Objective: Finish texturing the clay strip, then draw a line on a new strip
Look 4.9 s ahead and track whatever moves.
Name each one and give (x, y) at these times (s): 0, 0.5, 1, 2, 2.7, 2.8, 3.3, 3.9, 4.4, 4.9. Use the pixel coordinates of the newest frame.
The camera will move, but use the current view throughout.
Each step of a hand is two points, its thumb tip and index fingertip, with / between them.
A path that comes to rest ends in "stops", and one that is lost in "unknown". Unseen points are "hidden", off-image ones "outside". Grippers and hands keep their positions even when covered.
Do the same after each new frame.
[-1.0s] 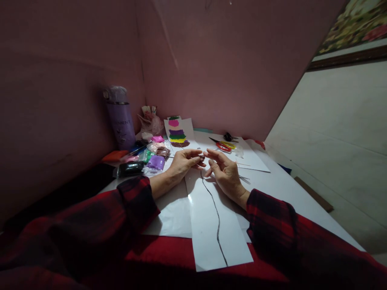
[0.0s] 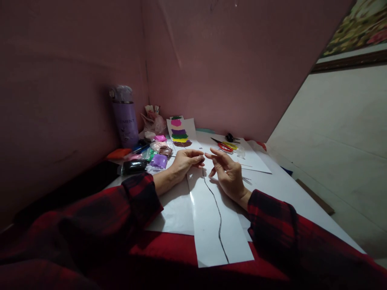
left hand: (207, 157)/(206, 154) (208, 165)/(208, 153) (207, 159)/(205, 155) (203, 158)/(203, 156) (208, 161)/(206, 155) (208, 161)/(207, 156) (207, 162)/(210, 157) (202, 158)/(205, 157) (204, 158)/(204, 156) (207, 160)/(206, 157)

